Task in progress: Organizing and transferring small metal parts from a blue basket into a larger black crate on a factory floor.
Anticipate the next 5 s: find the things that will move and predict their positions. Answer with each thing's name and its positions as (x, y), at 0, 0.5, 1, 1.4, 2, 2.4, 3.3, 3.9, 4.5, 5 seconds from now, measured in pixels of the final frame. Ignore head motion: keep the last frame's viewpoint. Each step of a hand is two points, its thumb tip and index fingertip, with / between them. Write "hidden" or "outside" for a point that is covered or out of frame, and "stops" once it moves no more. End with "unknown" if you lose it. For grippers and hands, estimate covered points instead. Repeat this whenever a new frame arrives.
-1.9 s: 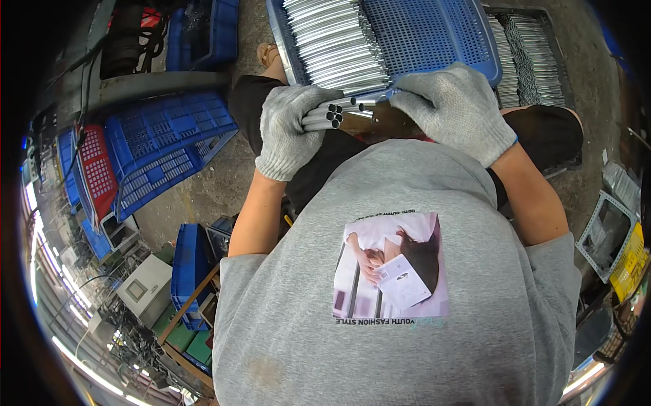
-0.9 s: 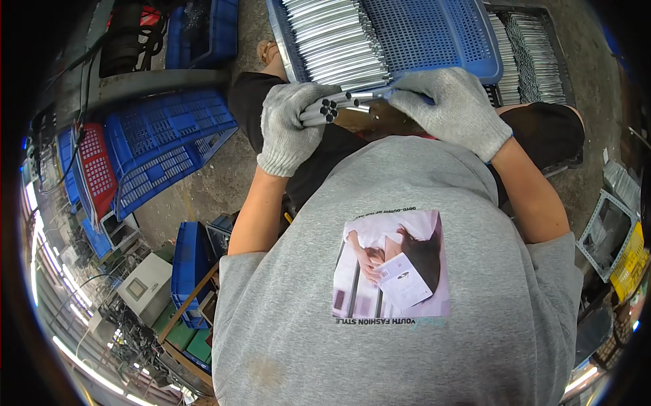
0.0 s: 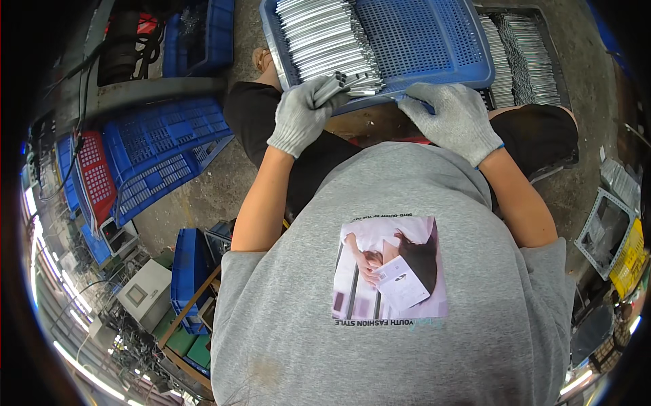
bundle of silver metal tubes: (328, 89) (328, 103) (325, 117) (322, 118) (322, 110) (343, 84) (326, 110) (328, 124) (324, 128) (325, 117)
blue-handled deburring tool: (415, 100) (409, 105) (404, 104) (402, 111) (404, 98) (417, 96) (407, 109) (404, 112) (403, 108) (403, 103)
left hand: (334, 101)/(337, 92) (340, 113)/(336, 108) (337, 117)/(338, 103) (335, 120)/(335, 104) (334, 111)/(332, 98) (342, 93)/(335, 87) (329, 115)/(336, 101) (332, 123)/(342, 109) (330, 128)/(341, 111) (327, 116)/(338, 100)
right hand: (411, 102)/(416, 107) (406, 109)/(407, 106) (405, 107)/(405, 108) (401, 112)/(399, 110) (396, 100)/(402, 107) (411, 92)/(415, 100) (403, 111)/(405, 108) (402, 115)/(402, 111) (398, 111)/(403, 112) (398, 105)/(402, 107)

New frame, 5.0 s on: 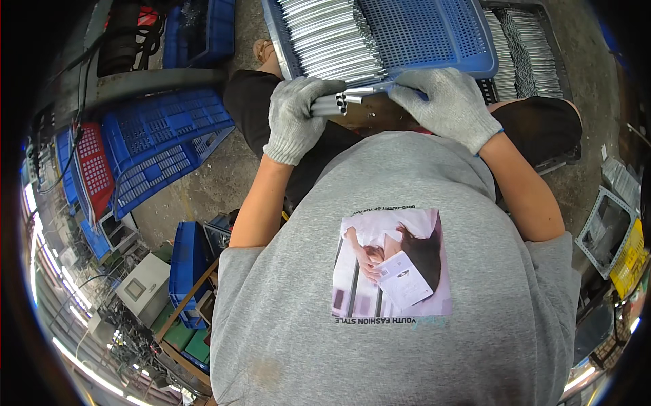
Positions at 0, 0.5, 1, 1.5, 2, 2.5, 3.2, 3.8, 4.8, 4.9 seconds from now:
bundle of silver metal tubes: (327, 104) (343, 73) (326, 94) (332, 106) (334, 108) (333, 108) (344, 66) (329, 95) (335, 105) (333, 106)
blue-handled deburring tool: (407, 90) (419, 89) (409, 97) (403, 103) (403, 102) (402, 101) (415, 89) (405, 96) (405, 95) (403, 101)
left hand: (329, 103)/(340, 87) (328, 81)/(335, 64) (323, 102)/(336, 87) (340, 110)/(348, 91) (343, 110)/(349, 92) (345, 109)/(349, 93) (333, 72)/(340, 56) (338, 104)/(342, 87) (352, 113)/(356, 94) (354, 113)/(358, 93)
right hand: (401, 92)/(405, 94) (414, 88)/(419, 95) (406, 100)/(406, 96) (403, 103)/(405, 102) (402, 102)/(405, 102) (399, 100)/(405, 103) (410, 88)/(417, 97) (405, 99)/(404, 94) (406, 100)/(407, 100) (406, 102)/(407, 102)

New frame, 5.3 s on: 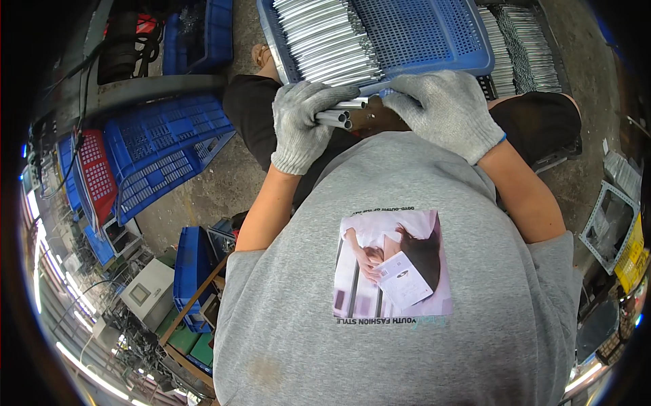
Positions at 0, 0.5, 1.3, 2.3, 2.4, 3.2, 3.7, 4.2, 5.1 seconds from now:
bundle of silver metal tubes: (332, 114) (329, 113) (336, 64) (342, 98) (342, 100) (340, 108) (342, 78) (347, 70) (350, 92)
blue-handled deburring tool: (399, 94) (398, 96) (413, 89) (405, 100) (405, 101) (406, 93) (412, 78) (418, 83) (405, 97)
left hand: (351, 111)/(354, 92) (352, 112)/(350, 95) (327, 73)/(334, 56) (347, 103)/(349, 89) (350, 101)/(350, 86) (341, 105)/(353, 92) (336, 83)/(344, 72) (337, 75)/(344, 63) (351, 98)/(353, 85)
right hand: (400, 99)/(401, 100) (396, 100)/(396, 99) (407, 92)/(409, 87) (404, 100)/(406, 101) (404, 102)/(405, 103) (406, 97)/(404, 97) (403, 86)/(403, 86) (410, 82)/(417, 89) (401, 94)/(412, 101)

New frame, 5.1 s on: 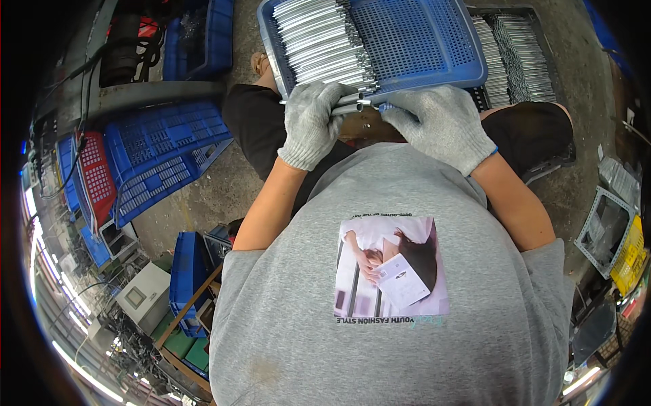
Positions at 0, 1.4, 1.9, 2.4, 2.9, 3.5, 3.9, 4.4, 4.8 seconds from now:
bundle of silver metal tubes: (345, 105) (338, 75) (334, 87) (342, 102) (342, 109) (342, 104) (336, 87) (329, 89) (322, 90)
blue-handled deburring tool: (398, 110) (405, 91) (407, 96) (402, 98) (400, 96) (401, 92) (392, 88) (397, 90) (401, 91)
left hand: (346, 110)/(349, 97) (332, 80)/(334, 71) (335, 92)/(341, 84) (351, 106)/(354, 99) (357, 105)/(353, 95) (343, 106)/(349, 91) (329, 89)/(338, 76) (325, 77)/(327, 58) (336, 93)/(336, 86)
right hand: (394, 107)/(405, 114) (398, 91)/(405, 99) (401, 98)/(405, 99) (398, 103)/(402, 104) (397, 100)/(402, 103) (393, 101)/(404, 105) (388, 90)/(398, 98) (404, 87)/(410, 92) (397, 93)/(402, 93)

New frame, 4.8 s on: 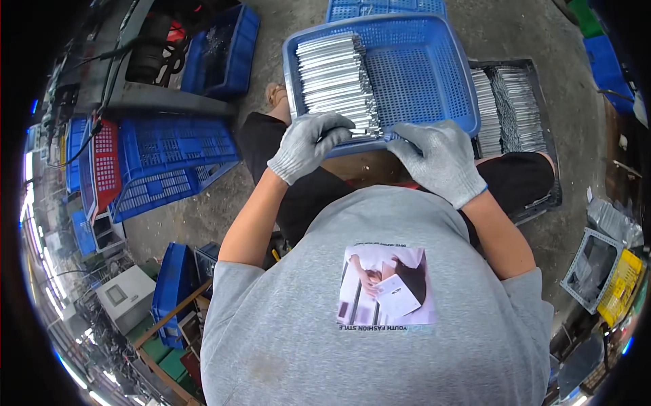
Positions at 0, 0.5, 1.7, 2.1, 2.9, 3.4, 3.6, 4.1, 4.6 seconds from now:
bundle of silver metal tubes: (334, 132) (349, 141) (351, 142) (344, 129) hidden hidden hidden hidden hidden
blue-handled deburring tool: (402, 141) (399, 141) (397, 151) (407, 142) (453, 142) (421, 168) (406, 161) (364, 146) (331, 123)
blue mesh basket of metal tubes: (377, 81) (377, 81) (377, 81) (377, 81) (379, 85) (385, 81) (394, 73) (397, 67) (397, 59)
left hand: (345, 136)/(346, 129) (352, 150)/(352, 138) (352, 150)/(354, 137) (351, 128)/(351, 119) (302, 121)/(285, 111) (308, 116)/(303, 108) (315, 103)/(308, 93) (359, 153)/(338, 121) (337, 131)/(323, 116)
right hand: (399, 143)/(403, 143) (398, 144)/(400, 137) (397, 154)/(397, 151) (403, 144)/(404, 144) (455, 121)/(446, 124) (429, 156)/(422, 156) (417, 153)/(411, 153) (373, 146)/(366, 137) (341, 133)/(336, 114)

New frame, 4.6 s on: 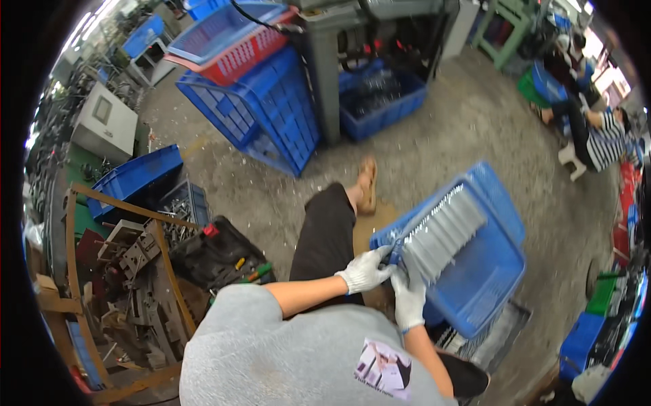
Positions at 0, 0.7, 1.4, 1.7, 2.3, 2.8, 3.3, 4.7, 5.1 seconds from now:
blue-handled deburring tool: (391, 256) (342, 9) (314, 8) hidden hidden hidden hidden hidden hidden
blue mesh basket of metal tubes: (461, 258) (460, 253) (459, 253) (460, 255) (460, 253) (464, 245) (460, 251) (484, 242) (484, 242)
left hand: (389, 266)/(390, 244) (350, 22)/(342, 16) (311, 14)/(304, 12) (308, 11)/(300, 6) (359, 90)/(375, 70) (321, 199)/(322, 175) (392, 203)/(396, 207) (429, 166)/(425, 150) (448, 227)/(449, 214)
right hand: (394, 275)/(402, 258) (412, 284)/(417, 275) (411, 287)/(418, 276) (412, 286)/(419, 274) (426, 300)/(438, 289) (465, 312)/(459, 308) (437, 306)/(434, 299) (458, 324)/(457, 317) (462, 358)/(466, 348)

